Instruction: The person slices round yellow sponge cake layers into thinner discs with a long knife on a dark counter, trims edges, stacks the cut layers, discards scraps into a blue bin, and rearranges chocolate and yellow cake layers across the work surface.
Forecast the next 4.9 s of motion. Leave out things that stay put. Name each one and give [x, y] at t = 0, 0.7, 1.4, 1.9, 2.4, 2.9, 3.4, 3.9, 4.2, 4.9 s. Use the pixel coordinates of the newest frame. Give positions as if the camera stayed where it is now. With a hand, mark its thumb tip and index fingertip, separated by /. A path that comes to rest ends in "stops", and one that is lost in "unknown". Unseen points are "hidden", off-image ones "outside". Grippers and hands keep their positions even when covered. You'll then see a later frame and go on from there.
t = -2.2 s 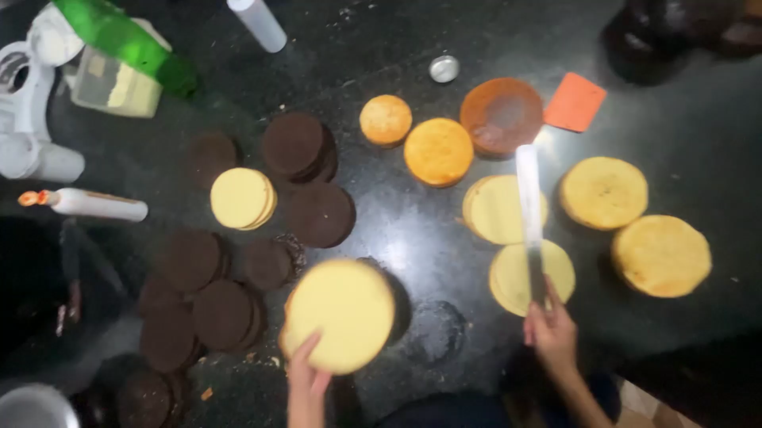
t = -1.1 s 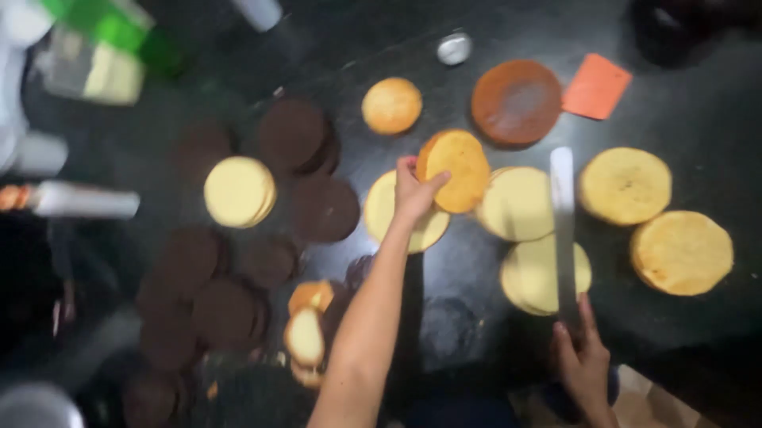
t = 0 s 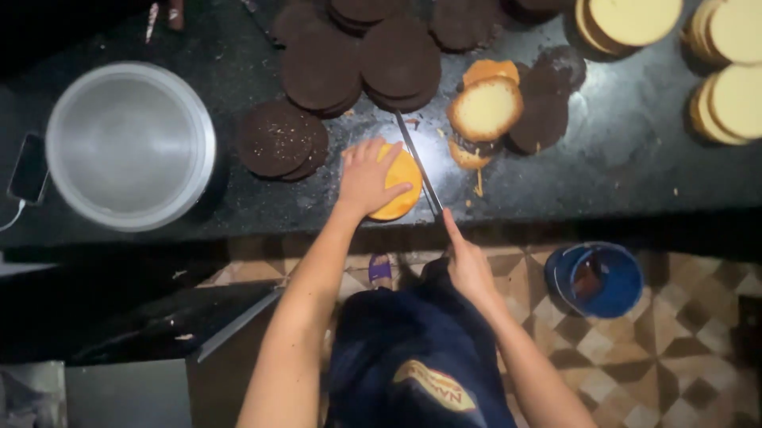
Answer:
long steel cake knife: [426, 181] [429, 197] [428, 204] [468, 203] [431, 198] [427, 216] [405, 218] [376, 217] [443, 160] [419, 218]
golden round sponge cake: [389, 182] [388, 184] [384, 183] [392, 180] [389, 164] [386, 165] [388, 163] [387, 161] [379, 160] [392, 174]
left hand: [409, 188]/[398, 144] [404, 171]/[373, 145] [390, 174]/[347, 166] [386, 183]/[361, 167] [394, 174]/[386, 148] [402, 168]/[383, 128] [400, 164]/[381, 127] [398, 163]/[375, 128] [433, 151]/[421, 113] [403, 168]/[389, 132]
right hand: [458, 257]/[449, 208] [456, 274]/[451, 231] [447, 281]/[448, 241] [476, 277]/[486, 245] [438, 256]/[445, 228] [436, 283]/[442, 254] [413, 275]/[420, 245] [396, 278]/[399, 248] [438, 225]/[447, 199] [427, 286]/[434, 259]

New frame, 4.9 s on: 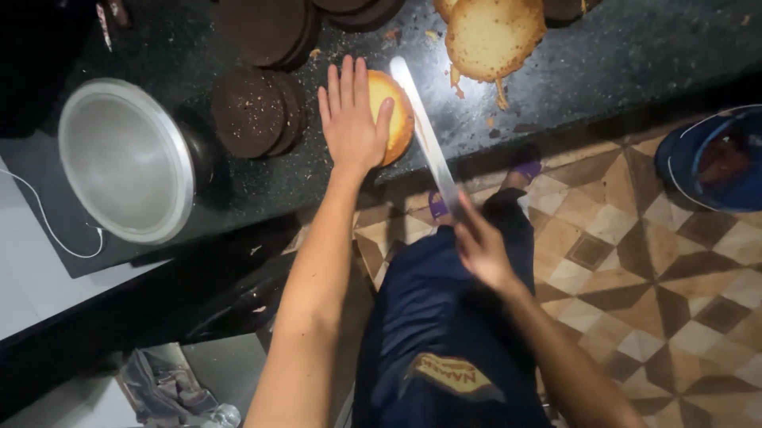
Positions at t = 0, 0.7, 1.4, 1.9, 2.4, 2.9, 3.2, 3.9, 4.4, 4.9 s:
long steel cake knife: [433, 155] [400, 144] [380, 153] [372, 177] [443, 221] [426, 127] [437, 179] [412, 114] [409, 163] [369, 153]
thin yellow sponge disc: hidden hidden hidden hidden [345, 101] [240, 94] stops
left hand: [390, 104]/[360, 64] [364, 102]/[325, 84] [356, 112]/[327, 89] [357, 112]/[327, 94] [344, 121]/[337, 106] [382, 122]/[356, 77] [387, 112]/[354, 70] [376, 123]/[316, 120] [383, 104]/[344, 71] [373, 103]/[339, 84]
right hand: [458, 233]/[463, 199] [430, 199]/[429, 166] [407, 202]/[403, 168] [411, 233]/[403, 202] [487, 283]/[482, 250] [451, 197]/[456, 164] [461, 242]/[463, 209] [440, 183]/[444, 147] [440, 233]/[438, 201] [404, 210]/[398, 178]

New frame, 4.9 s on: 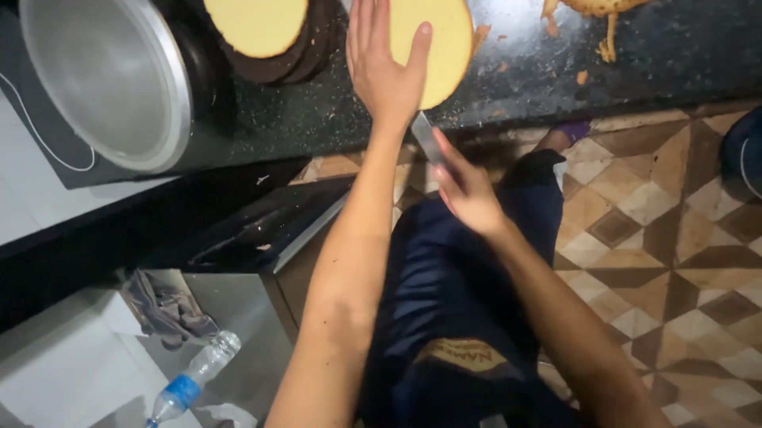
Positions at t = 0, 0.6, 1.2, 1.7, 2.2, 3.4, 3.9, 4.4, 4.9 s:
long steel cake knife: [407, 95] [451, 193] [673, 157] outside outside outside outside [513, 66] [472, 30]
golden round sponge cake: [421, 45] [405, 59] [400, 44] [415, 69] outside outside stops
yellow round sponge cake with orange crust: hidden hidden hidden hidden hidden hidden outside [423, 32] [440, 20]
thin yellow sponge disc: [256, 12] outside [385, 41] [417, 65] outside hidden outside stops
left hand: [426, 28]/outside [323, 19]/outside [380, 49]/[354, 24] [398, 56]/[380, 38] outside unknown
right hand: [438, 171]/[437, 131] [498, 257]/[494, 219] [641, 255]/[685, 212] [732, 177]/outside outside outside outside [529, 155]/[542, 107] [493, 136]/[505, 85]

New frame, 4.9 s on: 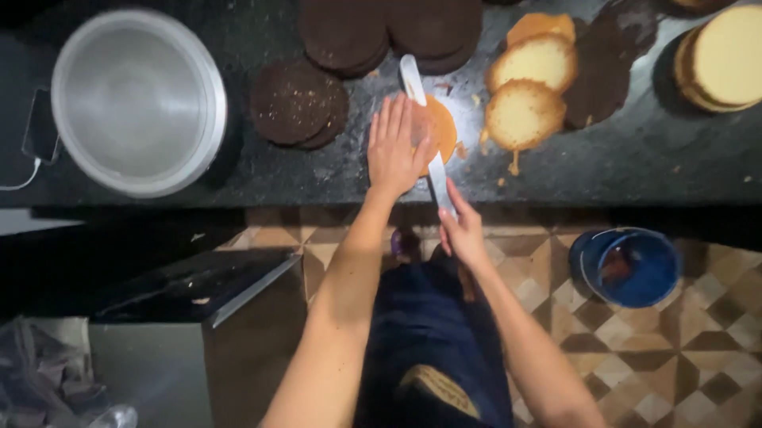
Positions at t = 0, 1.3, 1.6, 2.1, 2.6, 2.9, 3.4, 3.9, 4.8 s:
long steel cake knife: [431, 145] [463, 171] [454, 162] [436, 162] [439, 155] [434, 189] [417, 186] [395, 222] [454, 162]
yellow round sponge cake with orange crust: [419, 134] [416, 143] [412, 147] [405, 138] [399, 135] [407, 141] [412, 142] [410, 147] [406, 145]
left hand: [428, 139]/[406, 98] [431, 145]/[413, 107] [429, 141]/[418, 104] [414, 128]/[392, 101] [403, 145]/[357, 122] [418, 129]/[395, 94] [411, 127]/[379, 105] [406, 136]/[376, 111] [295, 188]/[281, 181]
right hand: [440, 214]/[448, 183] [478, 239]/[483, 209] [463, 227]/[469, 198] [442, 221]/[450, 192] [455, 207]/[454, 177] [455, 264]/[457, 232] [435, 256]/[438, 226] [425, 270]/[424, 240] [467, 232]/[474, 202]

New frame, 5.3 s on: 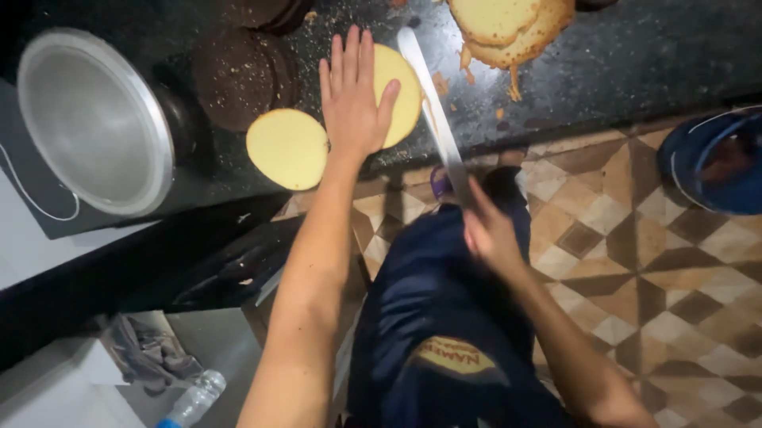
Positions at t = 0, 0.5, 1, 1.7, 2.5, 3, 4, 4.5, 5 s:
long steel cake knife: [439, 128] [415, 150] [401, 127] [409, 187] [475, 216] [581, 145] outside outside outside
yellow round sponge cake with orange crust: [379, 96] [380, 104] [378, 116] [381, 107] [365, 120] [373, 121] outside outside outside
thin yellow sponge disc: [287, 149] [287, 149] [287, 149] [287, 149] [297, 147] [378, 110] outside outside outside
left hand: [398, 87]/[366, 39] [394, 90]/[362, 47] [373, 99]/[330, 75] [370, 93]/[326, 77] [279, 151]/[245, 152] [357, 116]/[327, 88] outside outside outside
right hand: [467, 218]/[471, 182] [442, 222]/[443, 189] [430, 188]/[427, 151] [442, 244]/[438, 211] [529, 270]/[520, 238] [585, 232]/[612, 193] outside outside outside

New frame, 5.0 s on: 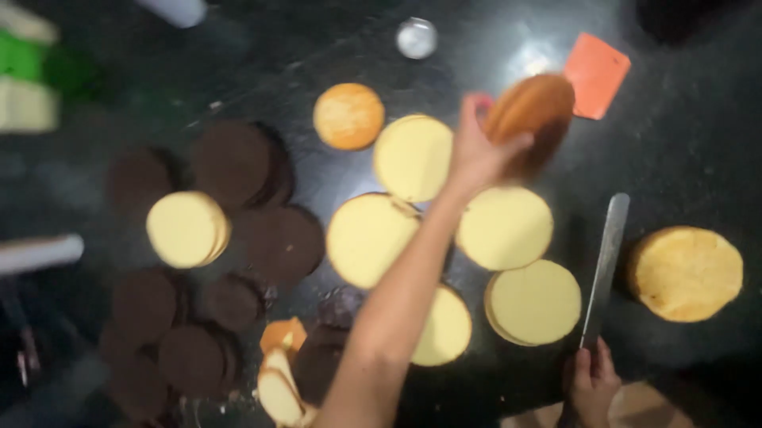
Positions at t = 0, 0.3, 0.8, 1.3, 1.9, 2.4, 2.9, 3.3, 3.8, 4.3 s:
long steel cake knife: [602, 283] [614, 253] [356, 367] outside outside outside outside outside outside outside
large brown-crusted sponge cake: [529, 125] [354, 308] outside outside outside outside outside outside outside outside
left hand: [531, 138]/[493, 102] [315, 325]/[299, 280] outside outside outside outside outside outside outside outside
right hand: [580, 350]/[586, 334] [591, 319]/[597, 311] outside/[394, 424] outside outside outside outside outside outside outside

